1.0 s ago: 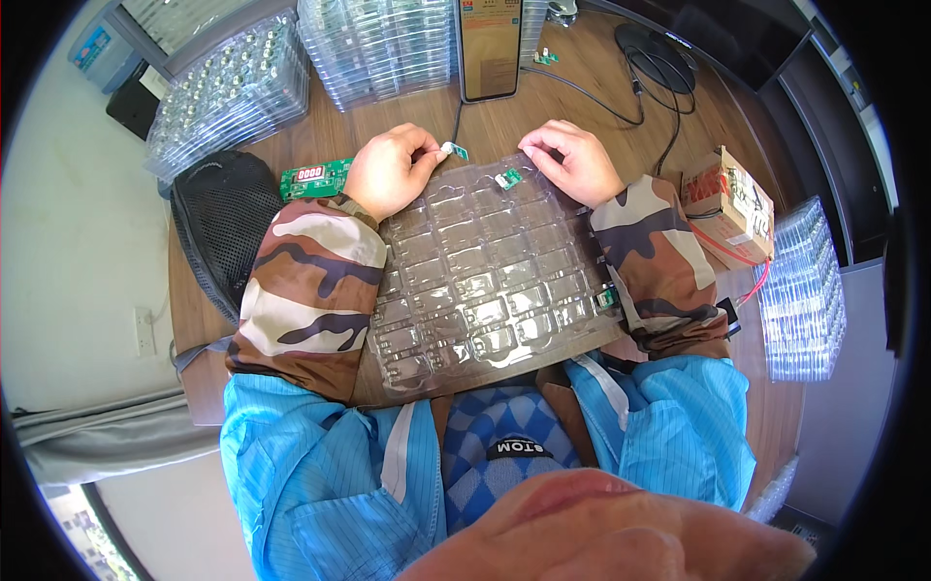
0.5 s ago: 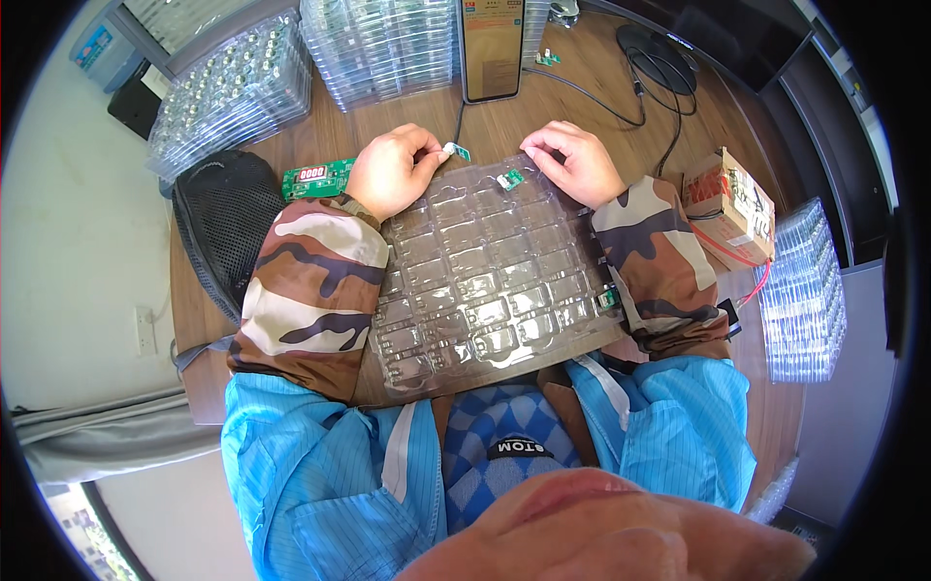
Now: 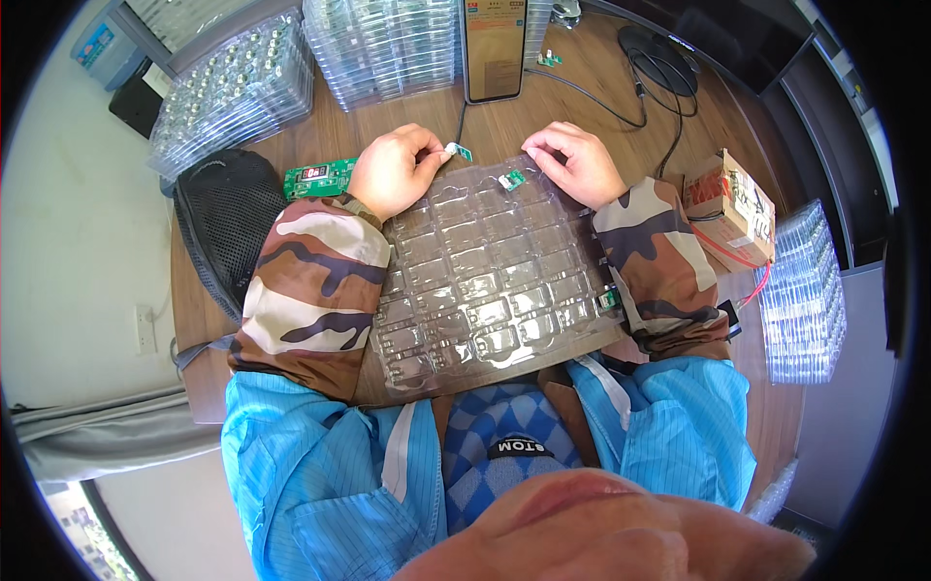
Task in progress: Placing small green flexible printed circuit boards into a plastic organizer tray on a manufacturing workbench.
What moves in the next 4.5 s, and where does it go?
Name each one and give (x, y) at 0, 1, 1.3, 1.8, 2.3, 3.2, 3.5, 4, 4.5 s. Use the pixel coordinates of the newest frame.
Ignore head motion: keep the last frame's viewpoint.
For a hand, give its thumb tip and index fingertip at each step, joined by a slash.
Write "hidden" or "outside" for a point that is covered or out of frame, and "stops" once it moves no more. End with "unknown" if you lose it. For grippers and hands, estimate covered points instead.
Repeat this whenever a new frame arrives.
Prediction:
right hand: (535, 153)/(529, 148) (555, 122)/(549, 125) (555, 126)/(549, 130) (549, 127)/(545, 131) (603, 153)/(598, 147) (705, 315)/(711, 295) (715, 300)/(719, 284) stops

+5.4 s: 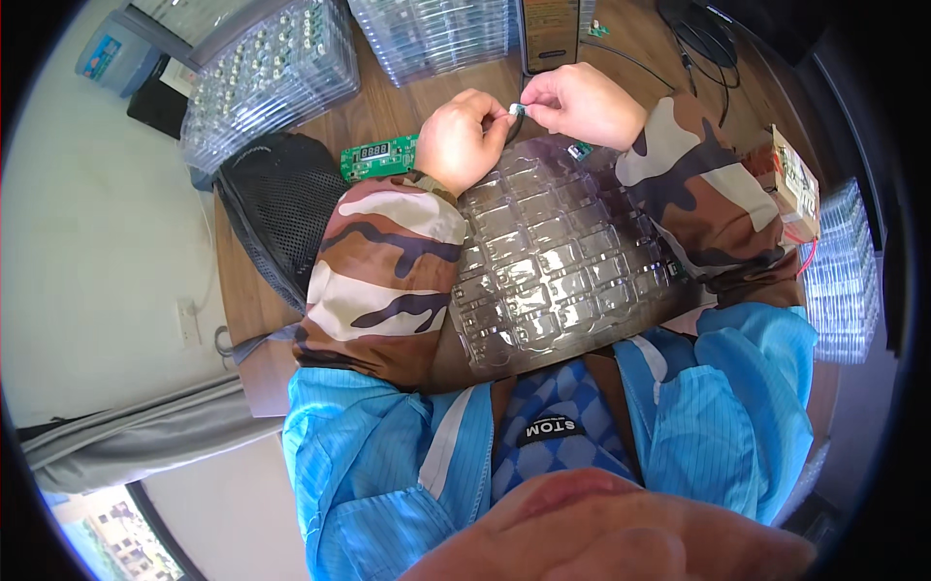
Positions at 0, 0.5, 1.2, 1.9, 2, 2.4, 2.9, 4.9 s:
small green circuit board with white socket: (521, 110) (559, 72) (605, 90) stops
small green circuit board with white socket: (577, 150) (577, 150) (577, 145) (526, 102) (525, 102) (525, 104) (517, 107) (521, 112)
right hand: (531, 110)/(531, 102) (576, 79)/(578, 79) (591, 151)/(583, 138) (537, 105)/(533, 101) (536, 105)/(532, 100) (538, 107)/(533, 101) (530, 113)/(525, 104) (764, 284)/(766, 262)

